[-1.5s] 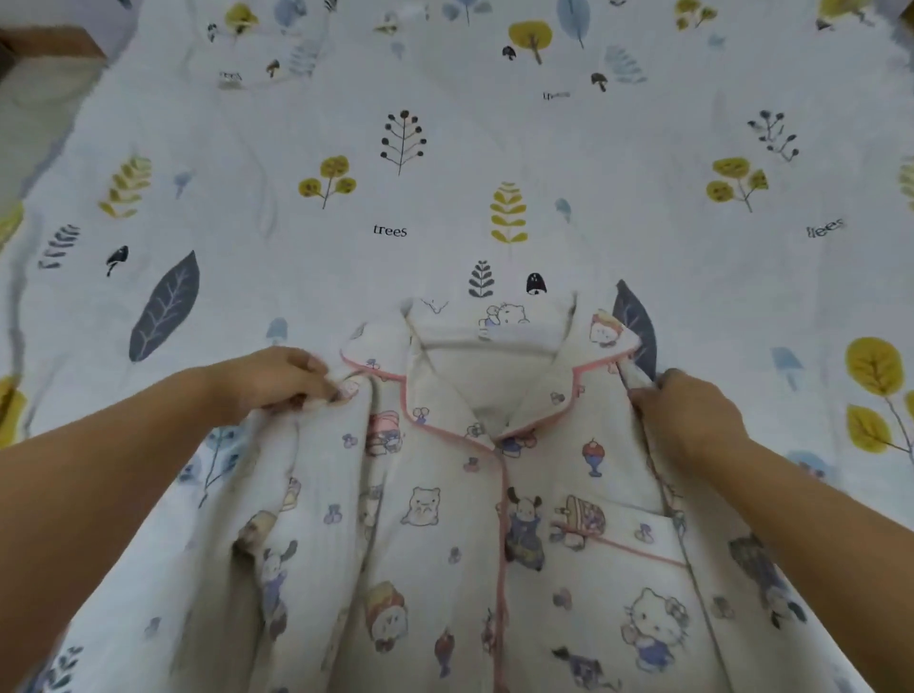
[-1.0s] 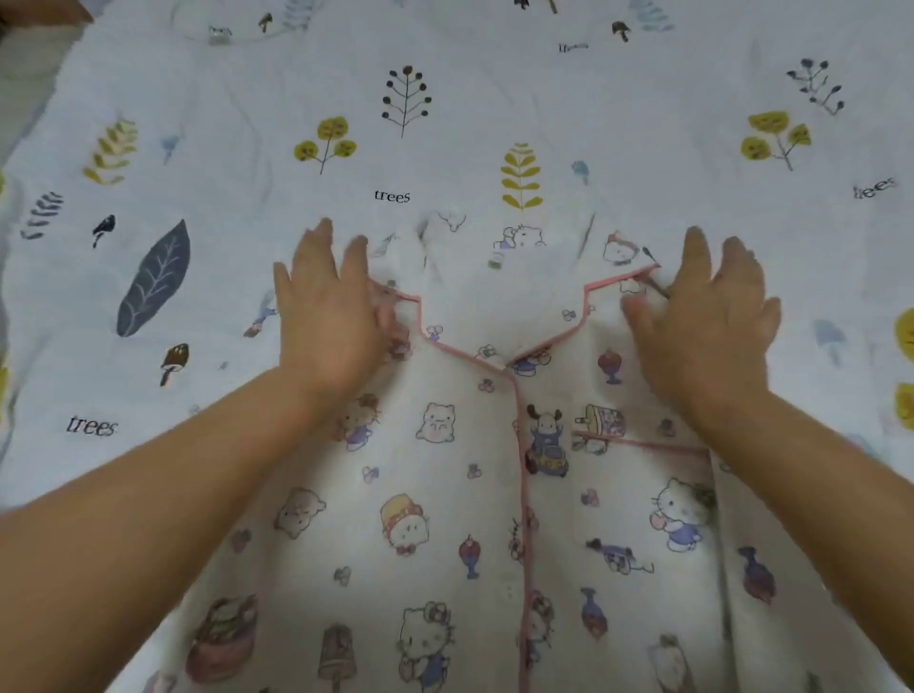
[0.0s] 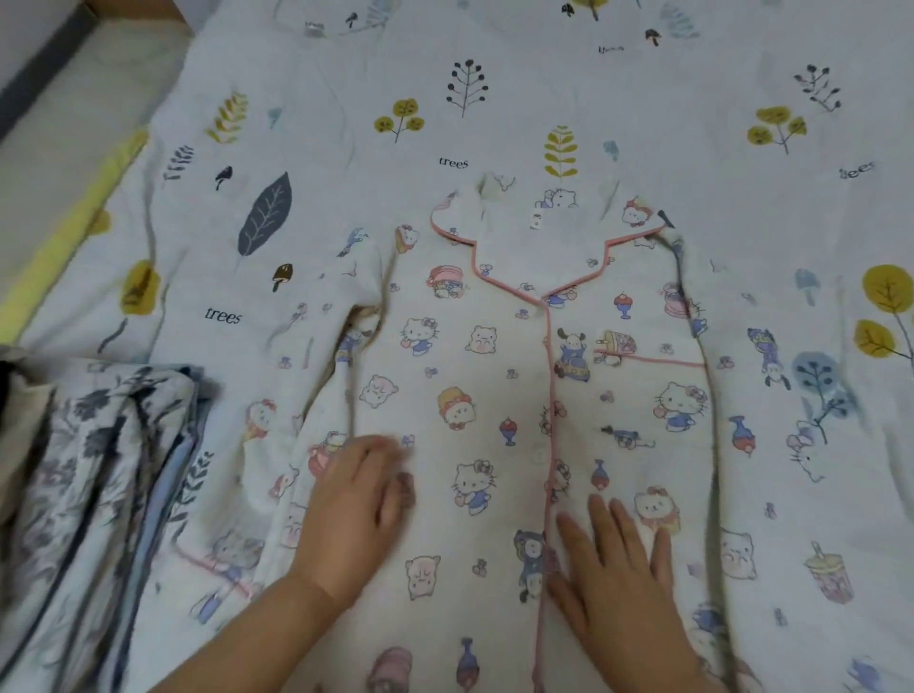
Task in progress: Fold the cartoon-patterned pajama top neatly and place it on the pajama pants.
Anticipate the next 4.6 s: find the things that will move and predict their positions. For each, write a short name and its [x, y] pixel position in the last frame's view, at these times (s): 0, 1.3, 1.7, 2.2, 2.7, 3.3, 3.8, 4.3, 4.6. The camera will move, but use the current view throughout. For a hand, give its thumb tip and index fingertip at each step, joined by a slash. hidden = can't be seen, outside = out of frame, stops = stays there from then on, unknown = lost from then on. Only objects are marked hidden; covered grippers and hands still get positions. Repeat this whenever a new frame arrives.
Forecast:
cartoon-patterned pajama top: [521, 464] [520, 453] [510, 444] [502, 437] [496, 434] [504, 433] [539, 432] [516, 448] [517, 441]
left hand: [396, 477]/[402, 458] [415, 364]/[424, 354] [322, 349]/[328, 331] [384, 285]/[373, 274] [456, 281]/[442, 235] [579, 426]/[549, 383] [738, 401]/[760, 455] [500, 443]/[465, 474] [432, 475]/[451, 495]
right hand: [558, 545]/[567, 518] [550, 443]/[599, 422] [481, 518]/[489, 482] [610, 463]/[642, 437] [665, 522]/[684, 466] [696, 487]/[737, 453] [862, 473]/[884, 503] [577, 501]/[577, 458] [495, 541]/[513, 498]

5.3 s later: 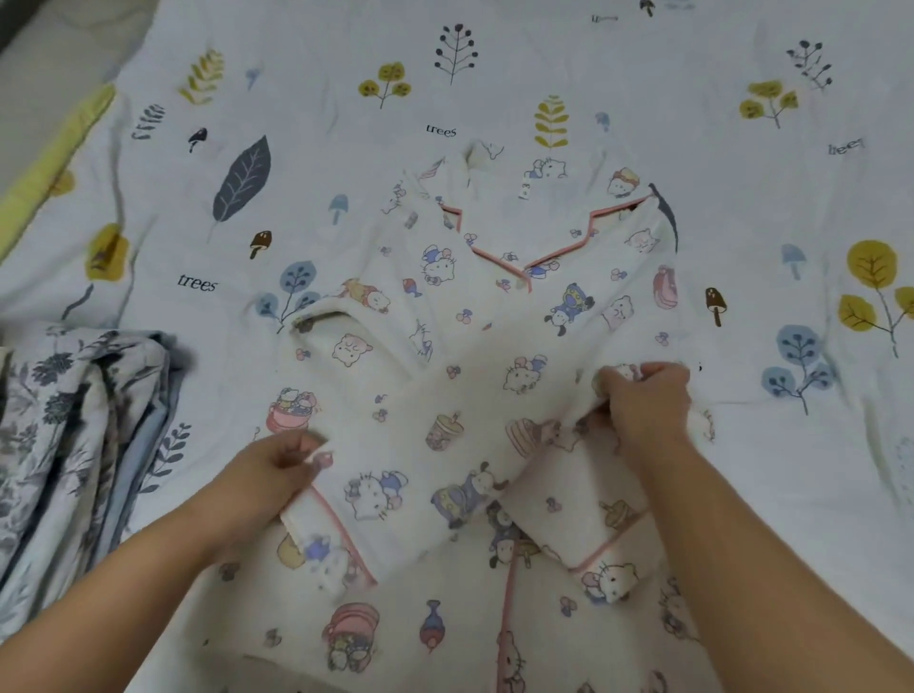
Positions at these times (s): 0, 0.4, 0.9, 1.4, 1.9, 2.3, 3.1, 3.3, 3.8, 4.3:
cartoon-patterned pajama top: [493, 407] [492, 406] [486, 416] [486, 425] [482, 404] [517, 268] [512, 264] [510, 271] [511, 281] [499, 379]
left hand: [332, 459]/[335, 460] [390, 485]/[380, 423] [303, 538]/[327, 493] [170, 655]/[281, 563] [230, 410]/[288, 383] [313, 123]/[328, 133] [457, 233]/[433, 197] [461, 279]/[448, 235] [433, 383]/[460, 312] [381, 508]/[441, 402]
right hand: [604, 373]/[639, 367] [493, 429]/[519, 370] [637, 574]/[601, 487] outside/[683, 652] [745, 478]/[717, 489] [771, 164]/[755, 183] [583, 246]/[630, 197] [540, 285]/[567, 247] [545, 417]/[535, 328] [519, 489]/[520, 401]

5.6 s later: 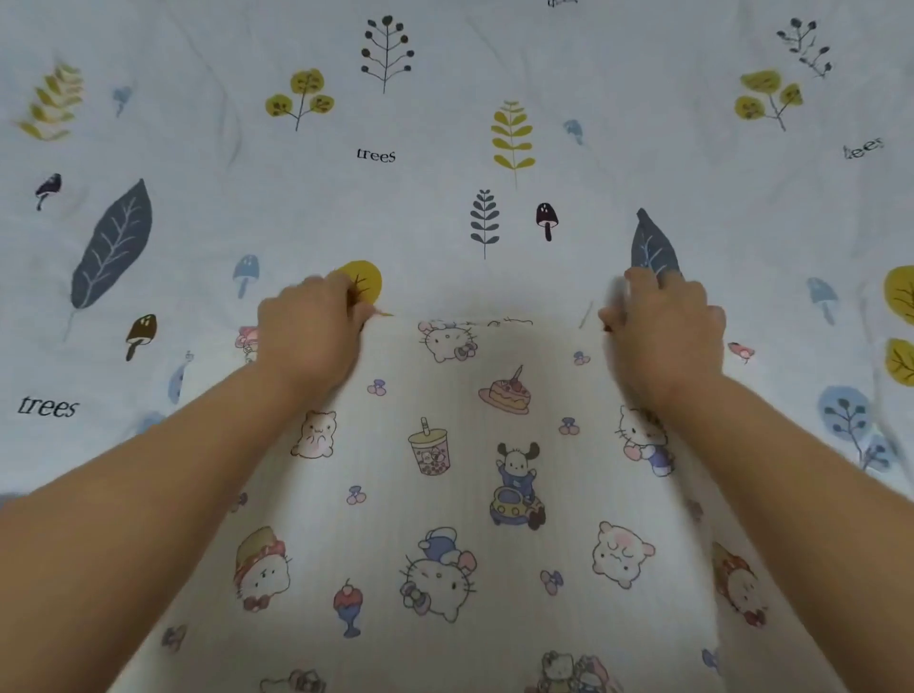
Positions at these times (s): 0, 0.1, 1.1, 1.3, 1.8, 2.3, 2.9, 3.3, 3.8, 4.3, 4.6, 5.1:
cartoon-patterned pajama top: [478, 479] [480, 480] [479, 494] [485, 514] [281, 562] [278, 525] [269, 525] [291, 507] [289, 508] [288, 516] [223, 598] hidden
left hand: [363, 292]/[343, 292] [397, 297]/[374, 257] [529, 561]/[488, 482] [484, 589]/[451, 491] [85, 497]/[228, 485] [153, 537]/[124, 494] [187, 448]/[175, 483] [214, 411]/[189, 397] [237, 502]/[220, 421] [230, 548]/[186, 495] [147, 645]/[158, 550] unknown
right hand: [612, 299]/[632, 277] [573, 305]/[610, 250] [726, 659]/[729, 689] [683, 675]/[709, 661] outside [345, 582]/[415, 491] [296, 619]/[391, 493] [317, 505]/[400, 419] [273, 566]/[332, 485] [345, 541]/[422, 455] [287, 608]/[353, 480] unknown

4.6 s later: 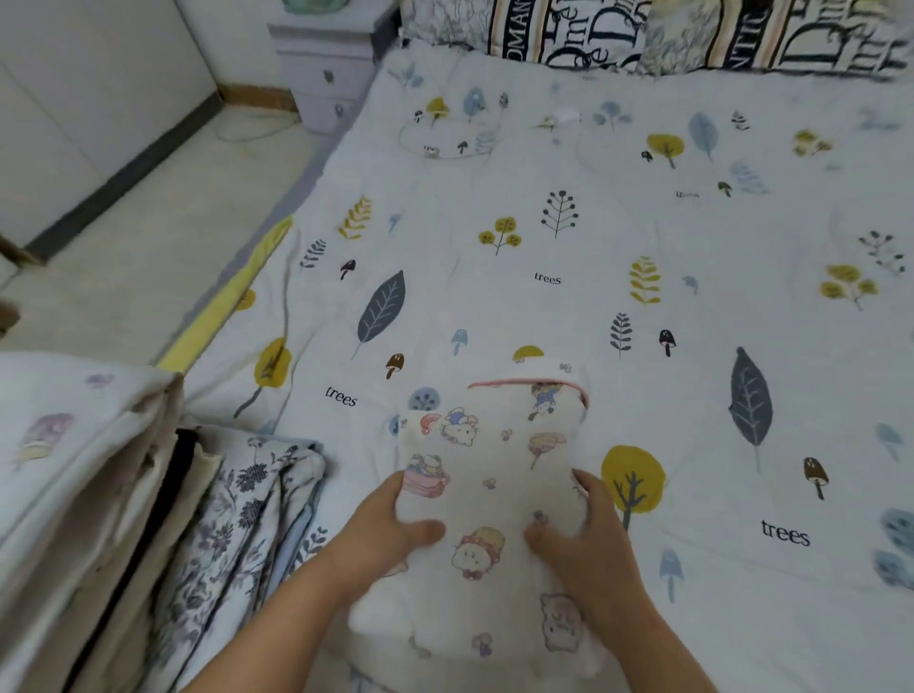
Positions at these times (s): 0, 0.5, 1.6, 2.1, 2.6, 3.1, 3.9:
cartoon-patterned pajama top: [486, 514] [427, 635] hidden outside outside outside outside
left hand: [446, 528]/[439, 484] [309, 650]/[321, 485] unknown
right hand: [523, 527]/[556, 470] [547, 578]/[587, 445] unknown

